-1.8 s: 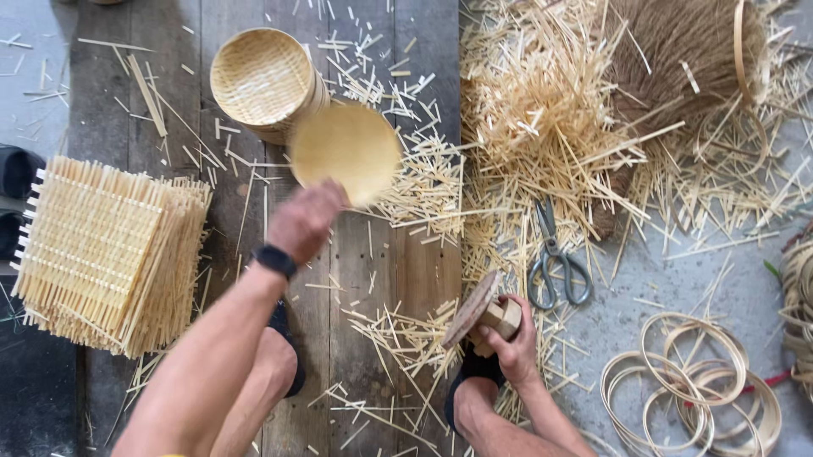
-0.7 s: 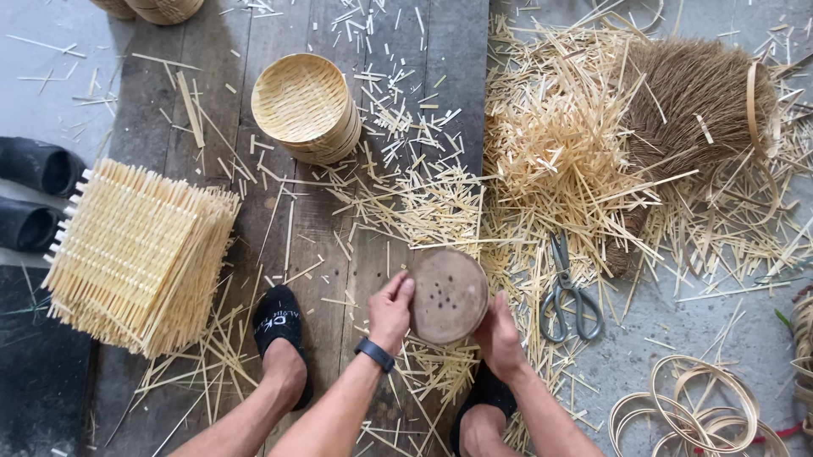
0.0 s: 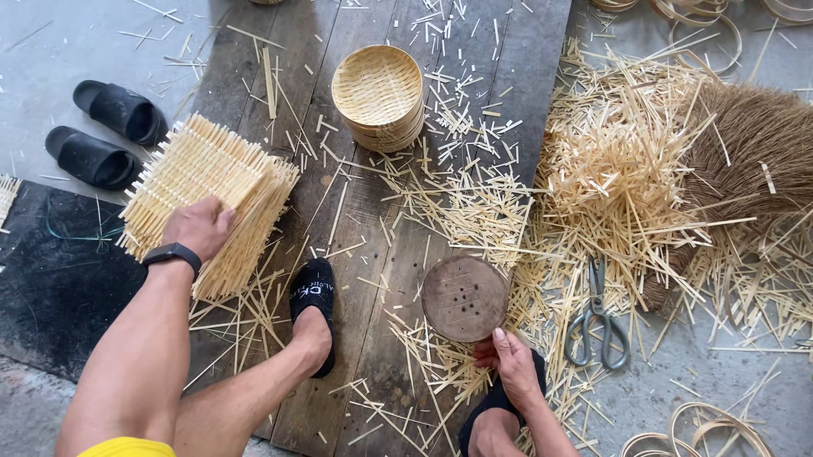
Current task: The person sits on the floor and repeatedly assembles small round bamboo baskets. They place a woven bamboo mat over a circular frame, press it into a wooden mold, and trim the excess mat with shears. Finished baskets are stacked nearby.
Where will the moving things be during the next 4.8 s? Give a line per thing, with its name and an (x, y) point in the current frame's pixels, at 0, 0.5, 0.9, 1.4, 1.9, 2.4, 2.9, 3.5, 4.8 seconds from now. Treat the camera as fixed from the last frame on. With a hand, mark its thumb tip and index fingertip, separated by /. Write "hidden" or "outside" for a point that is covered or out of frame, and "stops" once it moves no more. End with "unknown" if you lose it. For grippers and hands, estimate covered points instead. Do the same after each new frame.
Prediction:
round wooden mold: (465, 298) (462, 295) (465, 296) (464, 321) hidden hidden hidden hidden hidden
woven bamboo mat: (197, 188) (228, 194) (237, 192) (434, 235) (470, 291) (482, 284) (484, 292) stops
thin bamboo ring: hidden hidden hidden hidden hidden hidden (752, 452) (640, 347) (502, 334)
left hand: (231, 211)/(214, 218) (257, 255)/(240, 215) (232, 244)/(223, 214) (386, 280)/(417, 256) (425, 287)/(413, 270) (416, 273)/(399, 250) (373, 249)/(359, 237) (547, 280)/(573, 285) (451, 249)/(462, 271)
right hand: (499, 331)/(481, 341) (496, 329)/(479, 339) (497, 331)/(480, 341) (560, 320)/(518, 309) (508, 312)/(512, 301) (611, 337)/(625, 333) outside (748, 405)/(718, 386) (609, 300)/(571, 318)

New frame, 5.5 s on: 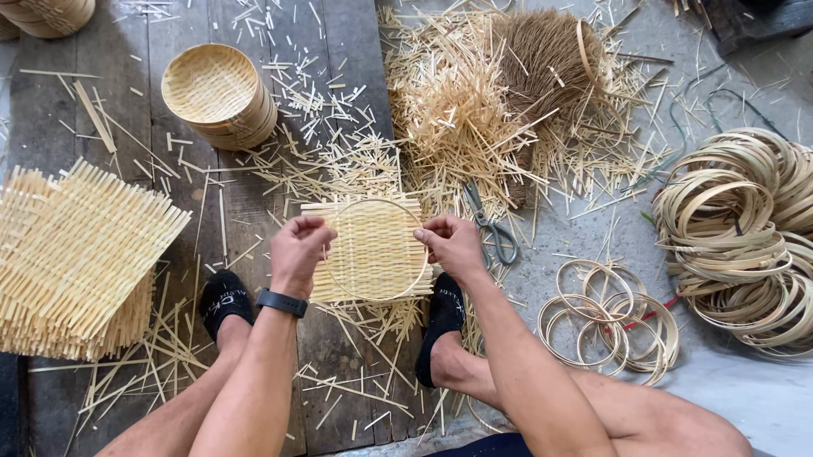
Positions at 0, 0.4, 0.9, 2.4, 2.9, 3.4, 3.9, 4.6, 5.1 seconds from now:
woven bamboo mat: (368, 250) (368, 250) (368, 250) (389, 235) (381, 245) (390, 235) (382, 240) (382, 232) (381, 233)
thin bamboo ring: (373, 250) (371, 256) (375, 254) (389, 255) (381, 256) (384, 243) hidden hidden hidden
metal shears: (488, 227) (488, 227) (488, 227) (488, 227) (488, 227) (488, 227) (487, 238) (479, 255) (455, 268)
left hand: (330, 229)/(326, 222) (332, 254)/(327, 244) (336, 251)/(331, 248) (375, 219)/(374, 217) (371, 215)/(369, 225) (379, 236)/(372, 217) (376, 281)/(351, 253) (394, 270)/(375, 224) (394, 275)/(371, 228)
right hand: (418, 233)/(423, 230) (410, 244)/(412, 237) (413, 240)/(416, 235) (374, 285)/(365, 242) (383, 214)/(383, 224) (495, 195)/(499, 195) (482, 268)/(496, 245) (465, 269)/(461, 283) (441, 282)/(458, 288)

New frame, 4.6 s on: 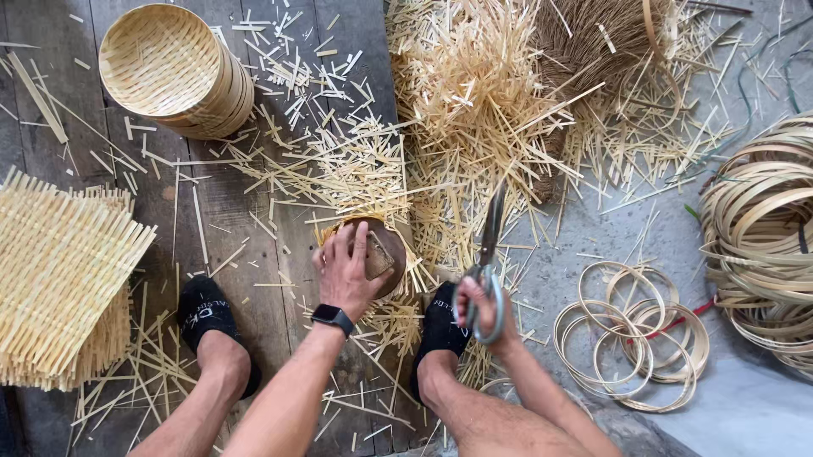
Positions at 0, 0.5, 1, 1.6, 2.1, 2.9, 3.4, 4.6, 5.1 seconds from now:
round wooden mold: (372, 258) (370, 258) (381, 262) (381, 270) (379, 263) (384, 265) stops
woven bamboo mat: (368, 245) (368, 245) (380, 247) (381, 257) (380, 256) (382, 259) (383, 262) stops
metal shears: (485, 269) (457, 277) (454, 257) (437, 244) (437, 245) (434, 239) (436, 244) (448, 237) (502, 222)
left hand: (387, 276)/(363, 227) (387, 282)/(358, 232) (410, 277)/(377, 237) (402, 295)/(400, 248) (410, 284)/(377, 234) (392, 303)/(407, 252) (410, 290)/(398, 246) (401, 289)/(402, 243) (407, 281)/(384, 237)
right hand: (468, 285)/(463, 296) (440, 292)/(461, 295) (474, 264)/(482, 262) (452, 259)/(472, 246) (460, 260)/(472, 248) (467, 247)/(468, 237) (458, 253)/(470, 244) (469, 247)/(483, 238) (486, 241)/(511, 224)

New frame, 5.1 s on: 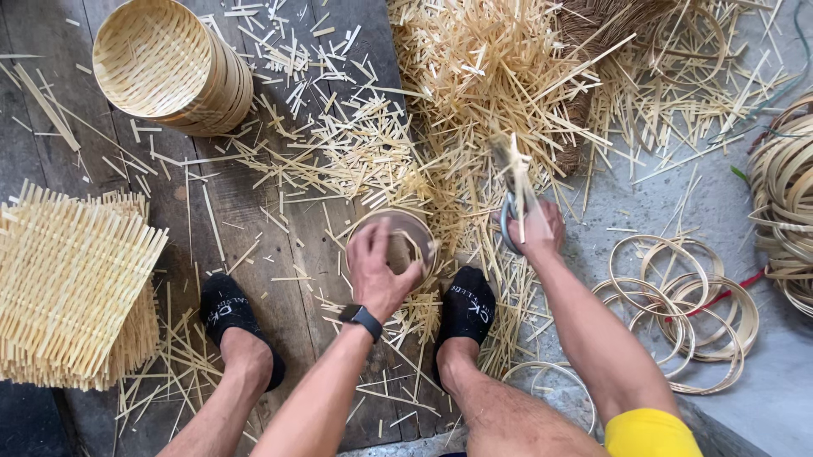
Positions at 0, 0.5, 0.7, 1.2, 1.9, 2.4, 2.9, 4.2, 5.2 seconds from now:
round wooden mold: (394, 250) (399, 264) (399, 262) (392, 260) (388, 250) (403, 256) (430, 266) (443, 268) (443, 271)
woven bamboo mat: (393, 248) (401, 258) (401, 256) (394, 257) (388, 250) (384, 242) (378, 254) (89, 35) (111, 51)
left hand: (415, 264)/(389, 220) (382, 218)/(377, 216) (386, 217)/(378, 213) (351, 251)/(344, 250) (366, 279)/(371, 274) (364, 272)/(361, 255) (330, 230)/(348, 244) (127, 100)/(147, 88) (152, 113)/(162, 89)
right hand: (499, 218)/(525, 199) (428, 238)/(428, 233) (431, 235)/(432, 235) (431, 254)/(435, 257) (425, 260)/(425, 263) (426, 266)/(434, 235) (447, 278)/(436, 241) (463, 270)/(450, 244) (463, 272)/(453, 245)

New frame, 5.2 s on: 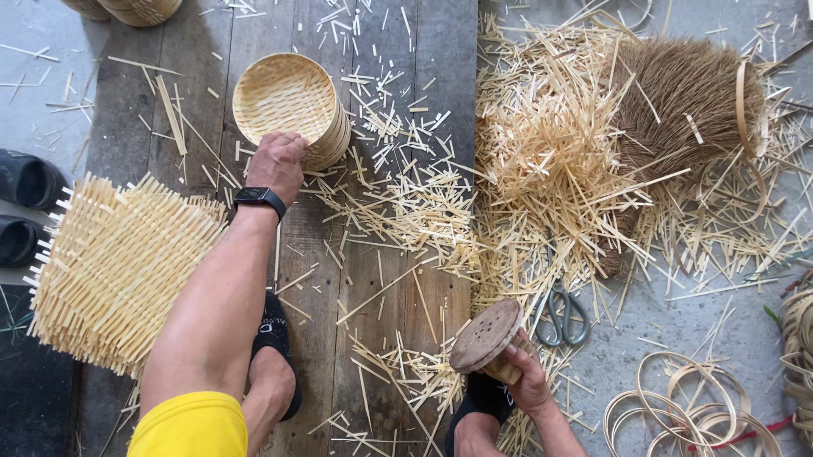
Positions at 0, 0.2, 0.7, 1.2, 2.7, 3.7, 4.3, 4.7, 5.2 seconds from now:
round wooden mold: (490, 340) (485, 338) (422, 309) (423, 307) hidden hidden hidden hidden hidden
woven bamboo mat: (285, 102) (304, 126) stops
woven bamboo mat: (121, 269) (121, 269) (121, 269) (213, 236) (438, 308) stops
thin bamboo ring: hidden hidden hidden hidden (701, 402) (549, 448) (510, 455) (456, 307) (453, 342)
left hand: (291, 149)/(304, 134) (339, 188)/(329, 162) (377, 297)/(371, 280) (234, 282)/(232, 266) (335, 290)/(300, 269) (482, 348)/(505, 365) (421, 298)/(441, 371) (368, 274)/(399, 284) (411, 272)/(398, 292)
right hand: (513, 346)/(503, 319) (508, 345)/(495, 313) (451, 309)/(445, 307) (482, 315)/(471, 314) (657, 392)/(686, 389) (520, 392)/(532, 373) (465, 386)/(463, 366) (563, 309)/(517, 313) (525, 298)/(526, 333)

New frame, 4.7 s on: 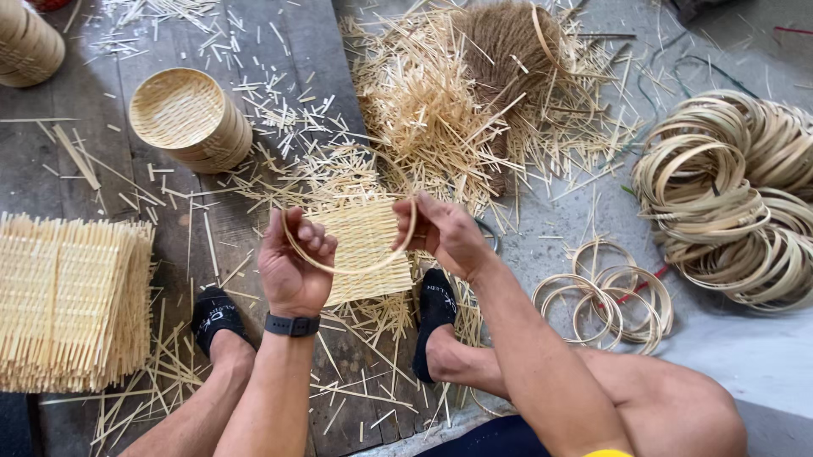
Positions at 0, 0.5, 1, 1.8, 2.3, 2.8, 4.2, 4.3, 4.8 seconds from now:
woven bamboo mat: (356, 250) (356, 250) (356, 250) (356, 250) (356, 250) (356, 250) (369, 242) (369, 238) (358, 244)
thin bamboo ring: (349, 218) (362, 259) (353, 257) (358, 260) (363, 263) (361, 263) (372, 262) (373, 260) (364, 262)
left hand: (270, 213)/(299, 214) (311, 214)/(305, 233) (312, 250)/(308, 246) (319, 263)/(314, 258) (322, 261)/(317, 255) (321, 260)/(315, 257) (351, 230)/(352, 225) (352, 230)/(353, 225) (349, 224)/(350, 230)
right hand: (424, 193)/(397, 210) (405, 205)/(414, 233) (391, 243)/(394, 238) (394, 246)/(397, 240) (400, 247)/(400, 242) (399, 247)/(401, 243) (352, 285)/(342, 254) (353, 287)/(342, 253) (359, 225)/(358, 225)

